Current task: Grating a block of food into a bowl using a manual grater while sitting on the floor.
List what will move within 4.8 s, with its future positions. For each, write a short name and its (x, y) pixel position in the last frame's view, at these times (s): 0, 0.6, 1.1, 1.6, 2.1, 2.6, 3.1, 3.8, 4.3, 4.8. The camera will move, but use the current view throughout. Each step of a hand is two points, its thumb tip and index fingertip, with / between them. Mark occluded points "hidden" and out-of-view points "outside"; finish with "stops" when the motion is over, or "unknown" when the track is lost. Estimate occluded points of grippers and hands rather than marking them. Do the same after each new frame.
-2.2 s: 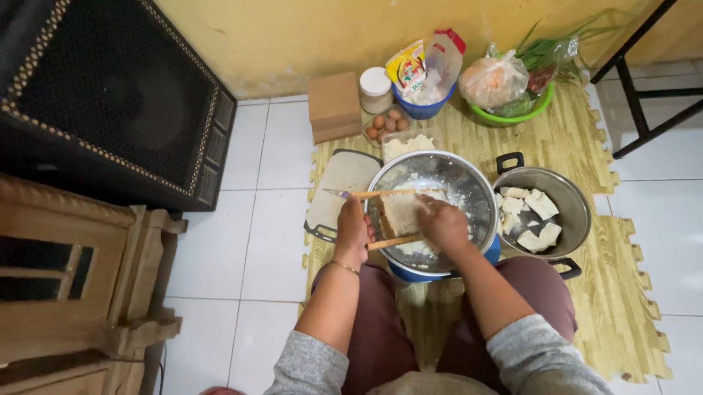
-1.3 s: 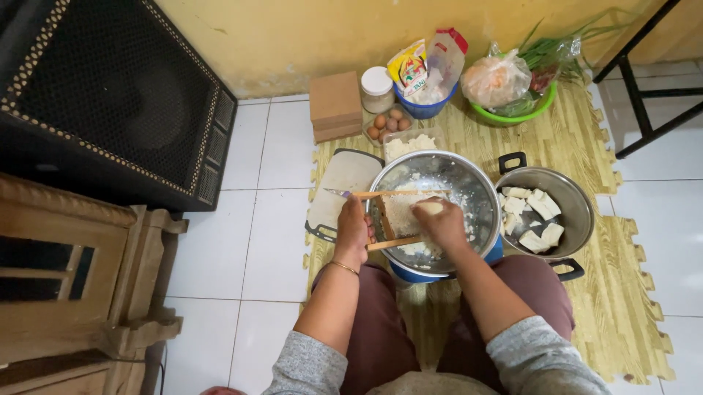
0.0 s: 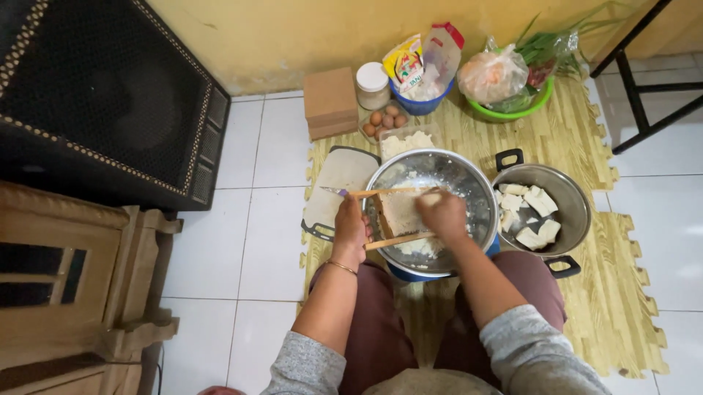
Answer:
white food chunk: (431, 200) (447, 197) (441, 196) (437, 196) (446, 192) (446, 191) (446, 194) (421, 195) (429, 189) (429, 191)
right hand: (410, 202)/(426, 201) (437, 198)/(451, 201) (421, 202)/(440, 198) (416, 197)/(436, 201) (437, 196)/(451, 203) (434, 192)/(451, 195) (433, 195)/(451, 202) (412, 197)/(429, 190) (415, 192)/(431, 198) (417, 193)/(433, 198)

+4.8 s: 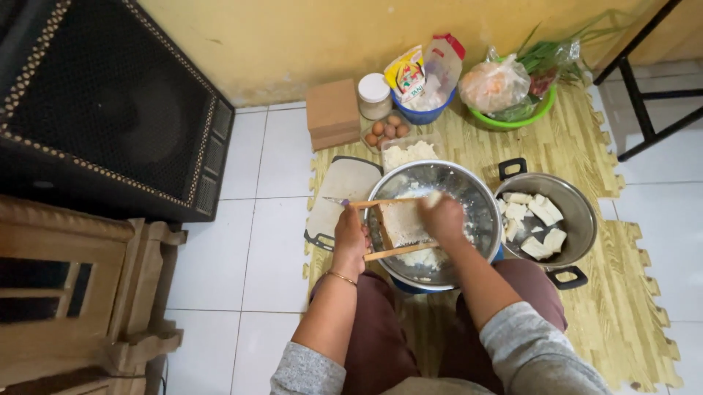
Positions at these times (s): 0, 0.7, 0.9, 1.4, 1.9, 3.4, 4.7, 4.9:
white food chunk: (432, 200) (407, 203) (447, 196) (452, 195) (451, 196) (451, 200) (400, 216) (443, 200)
right hand: (419, 202)/(435, 206) (410, 204)/(414, 210) (437, 198)/(453, 203) (438, 199)/(457, 202) (440, 198)/(457, 203) (444, 198)/(454, 194) (390, 217)/(398, 212) (435, 198)/(447, 196)

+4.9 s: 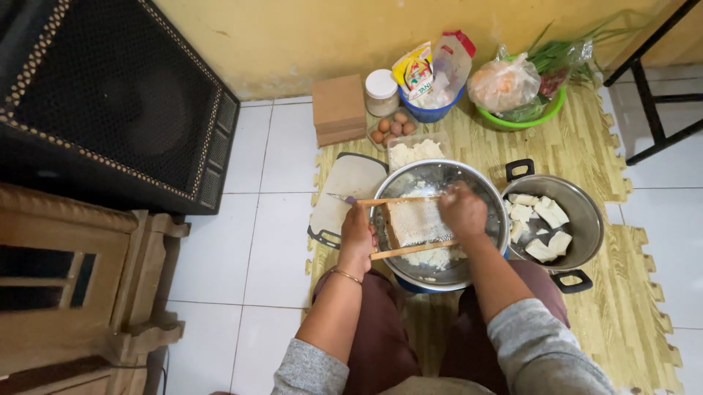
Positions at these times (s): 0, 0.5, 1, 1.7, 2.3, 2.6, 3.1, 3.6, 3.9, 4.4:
white food chunk: (449, 199) (451, 197) (453, 199) (437, 201) (410, 210) (469, 197) (444, 202) (458, 202) (411, 206) (414, 206)
right hand: (441, 196)/(453, 195) (444, 195)/(454, 195) (451, 197)/(458, 198) (433, 197)/(439, 202) (401, 210)/(407, 207) (457, 195)/(469, 195) (439, 205)/(446, 198) (451, 203)/(463, 204) (407, 210)/(413, 205) (404, 207)/(414, 203)

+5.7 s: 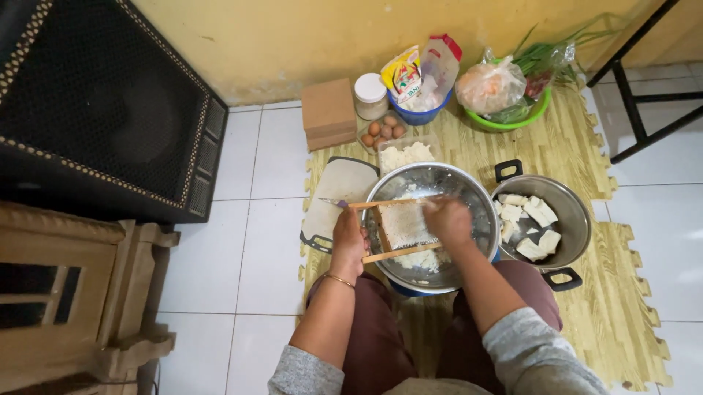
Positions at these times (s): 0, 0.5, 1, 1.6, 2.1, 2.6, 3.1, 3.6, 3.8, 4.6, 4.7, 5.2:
white food chunk: (429, 205) (428, 205) (426, 206) (451, 201) (427, 210) (427, 209) (418, 213) (426, 205) (435, 202) (422, 199) (401, 203) (443, 203)
right hand: (425, 206)/(431, 207) (429, 206)/(435, 205) (427, 213)/(431, 211) (438, 207)/(451, 198) (404, 216)/(418, 218) (413, 210)/(427, 210) (402, 216)/(416, 213) (411, 205)/(424, 206) (420, 204)/(433, 201) (405, 203)/(423, 196) (394, 213)/(403, 194) (432, 204)/(445, 197)

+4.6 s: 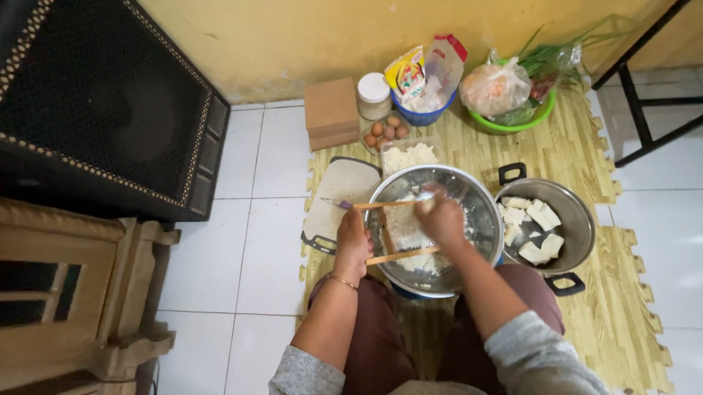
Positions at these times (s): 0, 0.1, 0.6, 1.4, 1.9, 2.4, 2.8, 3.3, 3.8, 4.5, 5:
white food chunk: (425, 201) (405, 204) (447, 205) (441, 210) (436, 208) (436, 210) (448, 206) stops
right hand: (409, 204)/(426, 198) (397, 214)/(407, 196) (436, 206)/(449, 199) (432, 211)/(445, 209) (430, 211)/(444, 212) (428, 212)/(444, 214) (441, 207)/(454, 209) (441, 209)/(454, 209) (440, 208)/(452, 203) (430, 209)/(445, 210) (437, 203)/(452, 205)

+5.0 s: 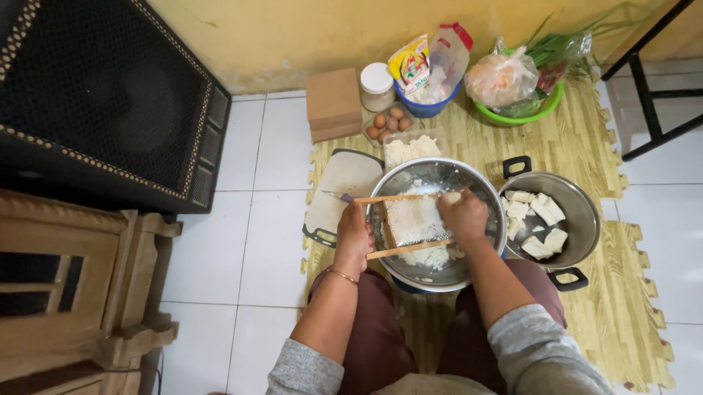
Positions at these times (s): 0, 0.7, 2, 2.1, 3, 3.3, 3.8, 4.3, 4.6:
white food chunk: (451, 199) (422, 213) (450, 202) (442, 204) (446, 193) (403, 207) (405, 205) (403, 208) (454, 196)
left hand: (351, 203)/(363, 206) (353, 202)/(364, 206) (363, 211)/(363, 214) stops
right hand: (440, 197)/(454, 199) (407, 213)/(419, 211) (442, 201)/(456, 202) (430, 203)/(446, 204) (436, 197)/(452, 181) (395, 217)/(404, 197) (400, 214)/(408, 197) (399, 219)/(403, 200) (447, 198)/(458, 187)

